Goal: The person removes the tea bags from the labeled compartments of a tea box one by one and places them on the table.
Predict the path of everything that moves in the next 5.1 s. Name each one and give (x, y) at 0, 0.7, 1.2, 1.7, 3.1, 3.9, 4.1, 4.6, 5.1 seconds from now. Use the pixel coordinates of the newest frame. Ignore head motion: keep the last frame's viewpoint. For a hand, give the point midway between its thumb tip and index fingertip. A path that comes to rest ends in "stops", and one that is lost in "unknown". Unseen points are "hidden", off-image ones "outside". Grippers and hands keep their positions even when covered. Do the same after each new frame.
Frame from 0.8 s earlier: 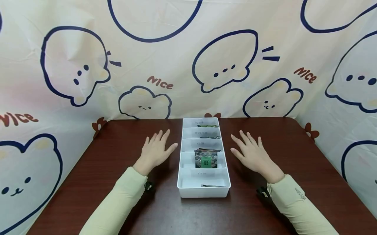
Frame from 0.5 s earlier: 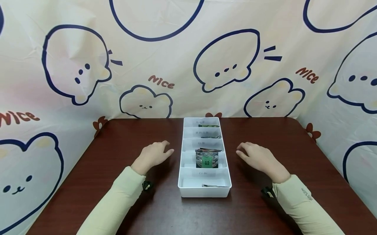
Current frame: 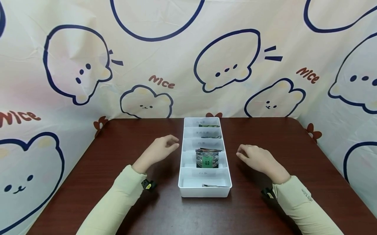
white and black tea bag: (214, 186) (214, 186) (214, 186) (214, 186) (214, 186) (221, 171) (228, 156) (240, 124) (241, 126)
left hand: (175, 144) (181, 148) stops
right hand: (234, 154) (234, 155) (231, 154) (224, 165) (219, 189) (223, 158) (229, 141) (241, 111) (240, 114)

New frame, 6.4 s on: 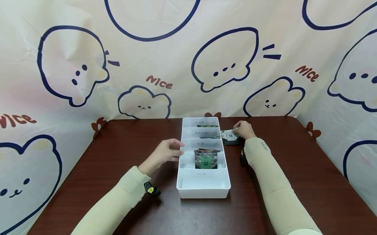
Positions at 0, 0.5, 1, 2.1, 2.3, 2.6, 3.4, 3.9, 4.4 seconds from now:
right hand: (230, 130) (229, 131) (230, 131) (210, 136) (208, 143) (207, 148) (208, 154) (207, 152) (208, 147)

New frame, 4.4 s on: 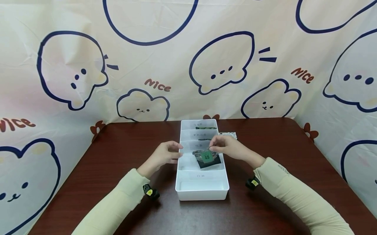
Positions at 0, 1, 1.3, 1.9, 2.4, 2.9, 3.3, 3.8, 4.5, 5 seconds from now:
green and black tea bag: (207, 158) (234, 115) (241, 120) (245, 131) (249, 136) stops
right hand: (206, 149) (237, 104) (243, 109) (245, 121) (248, 127) (248, 131) (248, 132) (247, 132) (248, 132) (241, 120)

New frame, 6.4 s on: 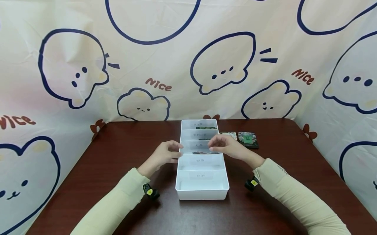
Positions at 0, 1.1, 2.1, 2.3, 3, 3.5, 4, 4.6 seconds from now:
red and black tea bag: (204, 153) (204, 153) (212, 142) (218, 135) (258, 116) (270, 129) (273, 138) (270, 141)
right hand: (205, 148) (207, 154) (212, 132) (218, 123) (260, 106) (269, 118) (271, 128) (268, 132)

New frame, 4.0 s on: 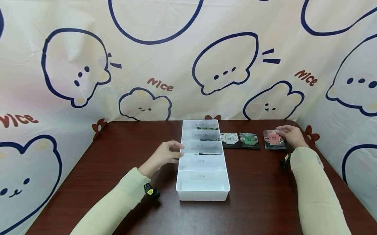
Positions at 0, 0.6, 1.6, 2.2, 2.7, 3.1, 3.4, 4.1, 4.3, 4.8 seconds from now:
right hand: (273, 129) (270, 134) (269, 135) (264, 118) (233, 115) (211, 136) (206, 144) (205, 154) stops

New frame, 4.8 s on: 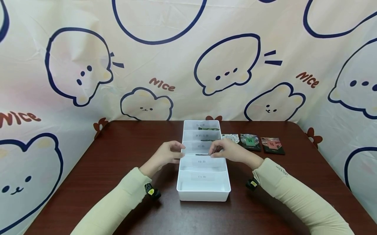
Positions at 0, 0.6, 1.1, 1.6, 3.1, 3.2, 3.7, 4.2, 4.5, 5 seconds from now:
red and black tea bag: (207, 155) (207, 152) (208, 151) (209, 150) (244, 141) (243, 145) (237, 157) (236, 160) stops
right hand: (207, 156) (207, 151) (208, 148) (210, 146) (243, 130) (241, 135) (234, 146) (232, 149) stops

